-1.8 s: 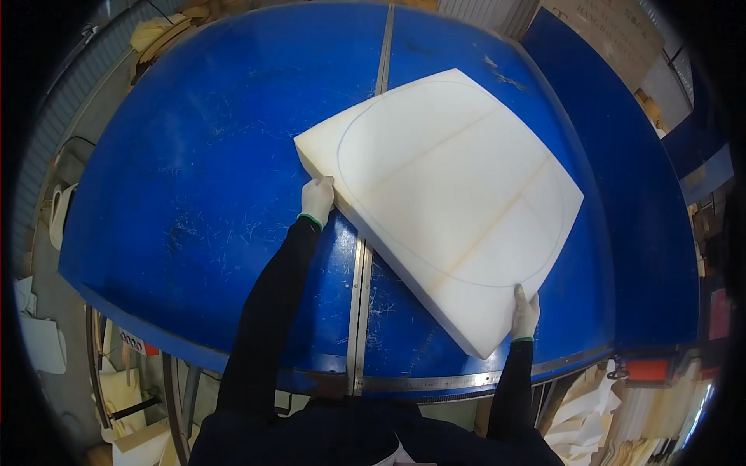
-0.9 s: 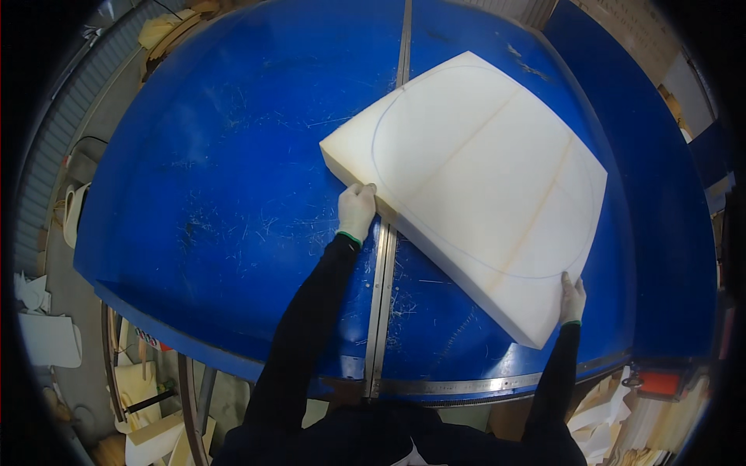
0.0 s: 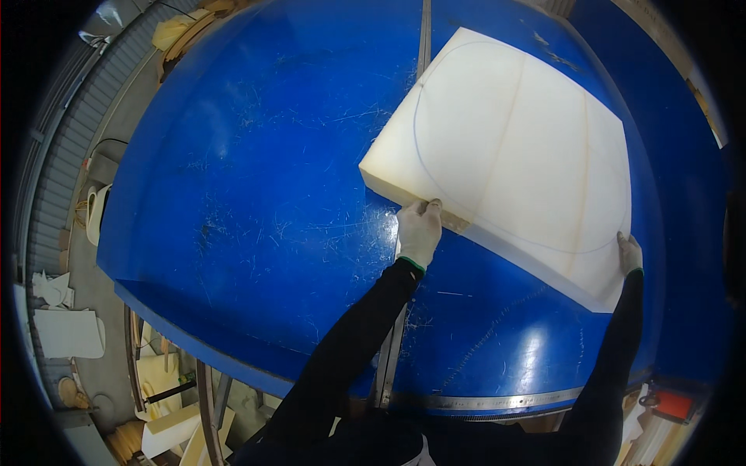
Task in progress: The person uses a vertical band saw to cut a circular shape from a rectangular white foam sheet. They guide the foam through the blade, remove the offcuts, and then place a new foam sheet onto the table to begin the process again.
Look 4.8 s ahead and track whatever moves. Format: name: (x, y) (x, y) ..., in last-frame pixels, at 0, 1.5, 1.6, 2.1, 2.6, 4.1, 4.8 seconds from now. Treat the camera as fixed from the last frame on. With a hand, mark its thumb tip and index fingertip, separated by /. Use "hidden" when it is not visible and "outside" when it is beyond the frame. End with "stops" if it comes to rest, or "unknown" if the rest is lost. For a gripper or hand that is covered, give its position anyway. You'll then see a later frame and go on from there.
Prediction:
white foam sheet with drawn circle: (518, 157) (508, 145) (510, 146) (511, 143) (511, 143) (511, 150) (516, 159)
left hand: (436, 199)/(438, 209) (440, 197)/(404, 197) (444, 194)/(408, 198) (438, 183)/(406, 187) (432, 174)/(398, 179) (419, 145)/(393, 145) (415, 134)/(398, 134)
right hand: (620, 232)/(619, 227) (616, 209)/(621, 225) (620, 210)/(623, 226) (618, 212)/(621, 226) (616, 218)/(619, 230) (610, 246)/(610, 264) (605, 269)/(604, 286)

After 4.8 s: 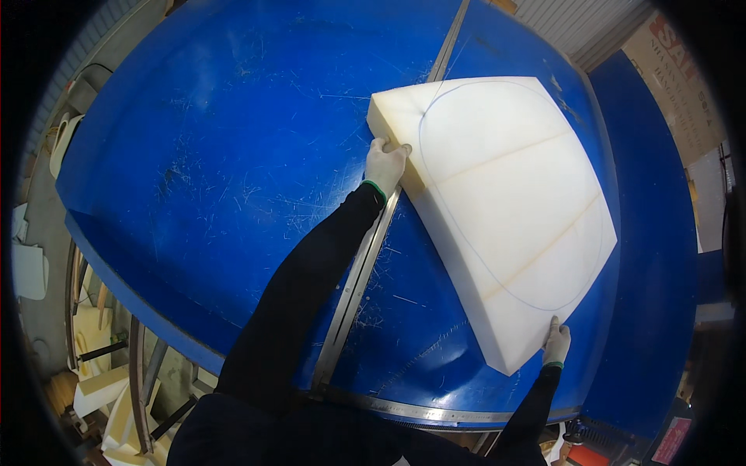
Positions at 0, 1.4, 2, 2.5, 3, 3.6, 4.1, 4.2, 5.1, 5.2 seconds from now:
white foam sheet with drawn circle: (499, 197) (507, 221) (496, 220) (496, 223) (496, 226) (496, 232) (496, 235) (495, 236) stops
left hand: (408, 147)/(390, 142) (447, 209)/(414, 185) (434, 200)/(406, 177) (429, 195)/(404, 171) (424, 187)/(394, 175) (420, 176)/(390, 172) (415, 165)/(387, 164) (416, 163)/(392, 166) (398, 205)/(388, 208) (397, 203)/(387, 208)
right hand: (557, 316)/(553, 331) (566, 315)/(556, 320) (555, 320)/(547, 325) (548, 328)/(540, 330) (537, 339)/(528, 342) (519, 352)/(508, 357) (501, 359)/(488, 367) (498, 361)/(485, 369) (544, 361)/(528, 371) (541, 362)/(527, 370)

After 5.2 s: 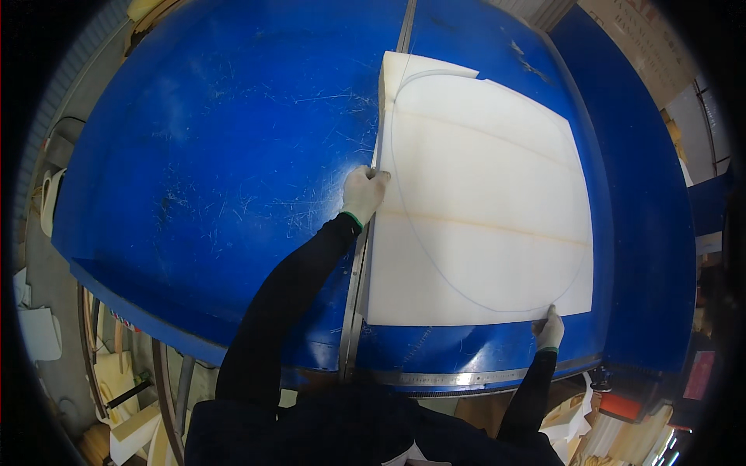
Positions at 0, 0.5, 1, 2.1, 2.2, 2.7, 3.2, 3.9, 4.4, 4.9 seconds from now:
white foam sheet with drawn circle: (480, 190) (479, 188) (475, 187) (476, 182) (475, 182) (475, 180) (475, 178) (474, 175) stops
left hand: (387, 174)/(379, 181) (383, 163)/(377, 171) (381, 152)/(374, 160) (379, 138)/(355, 135) (372, 163)/(337, 152) (361, 251)/(337, 215) (363, 248)/(339, 214) (356, 233)/(334, 206) (350, 215)/(331, 194) (344, 195)/(327, 178)
right hand: (556, 303)/(545, 313) (550, 307)/(539, 316) (544, 310)/(532, 318) (541, 315)/(529, 330) (561, 318)/(559, 333) (574, 305)/(574, 310) (575, 301)/(576, 306) (572, 304)/(571, 309) (567, 309)/(567, 314) (562, 313)/(560, 317)

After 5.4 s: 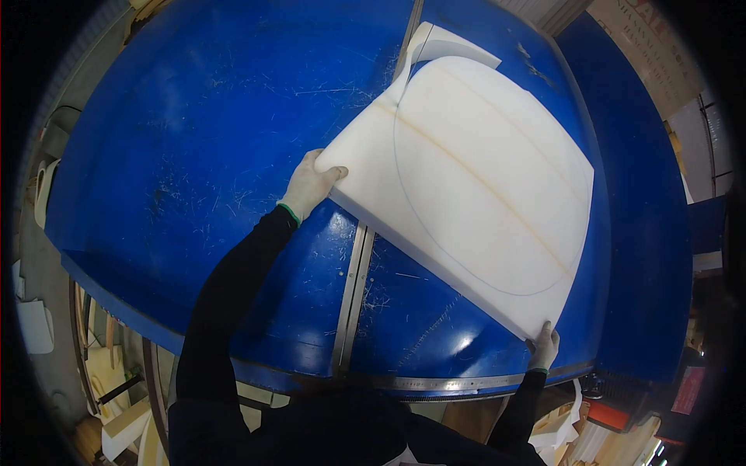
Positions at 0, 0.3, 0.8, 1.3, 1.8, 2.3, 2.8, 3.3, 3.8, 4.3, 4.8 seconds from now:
left hand: (343, 169)/(327, 154) (341, 154)/(325, 142) (338, 138)/(309, 132) (379, 189)/(341, 174) (376, 178)/(342, 164) (372, 159)/(342, 147) (371, 142)/(345, 130) (371, 127)/(350, 116) (397, 169)/(370, 153) (415, 189)/(380, 165) (409, 180)/(377, 157)
right hand: (550, 322)/(548, 324) (545, 325)/(541, 327) (538, 327)/(532, 330) (555, 295)/(545, 302) (550, 299)/(542, 306) (542, 303)/(535, 317) (531, 306)/(524, 320) (522, 308)/(514, 318) (565, 276)/(553, 291) (560, 264)/(554, 271) (557, 269)/(549, 272)

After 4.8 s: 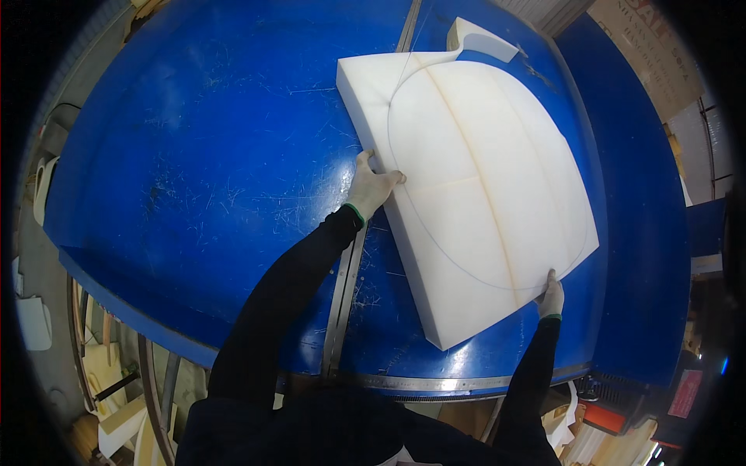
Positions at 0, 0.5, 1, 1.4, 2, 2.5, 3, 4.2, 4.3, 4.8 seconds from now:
left hand: (402, 177)/(371, 154) (401, 171)/(371, 149) (395, 158)/(362, 145) (391, 146)/(358, 137) (389, 134)/(355, 130) (393, 193)/(370, 191) (389, 184)/(367, 181) (382, 147)/(362, 145) (378, 151)/(348, 144) (376, 253)/(366, 257)
right hand: (554, 269)/(545, 273) (550, 276)/(541, 277) (542, 283)/(532, 286) (535, 288)/(525, 292) (530, 292)/(516, 305) (556, 285)/(546, 292) (550, 291)/(541, 297) (533, 300)/(522, 304) (530, 300)/(520, 307) (572, 286)/(565, 296)

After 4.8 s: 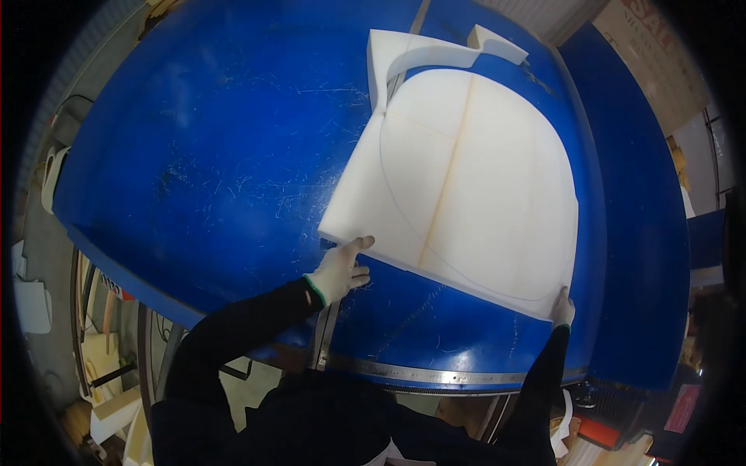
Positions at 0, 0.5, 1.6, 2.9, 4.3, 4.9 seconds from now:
white foam sheet with drawn circle: (472, 181) (472, 181) (469, 184) (471, 193) stops
left hand: (370, 238)/(363, 245) (362, 220)/(362, 230) (349, 189)/(349, 205) (345, 141)/(343, 154) (354, 98)/(355, 109) (388, 180)/(353, 157)
right hand: (568, 286)/(562, 296) (565, 291)/(558, 298) (552, 308)/(542, 319) (523, 331)/(515, 345) (478, 346)/(468, 357) (542, 292)/(533, 295)

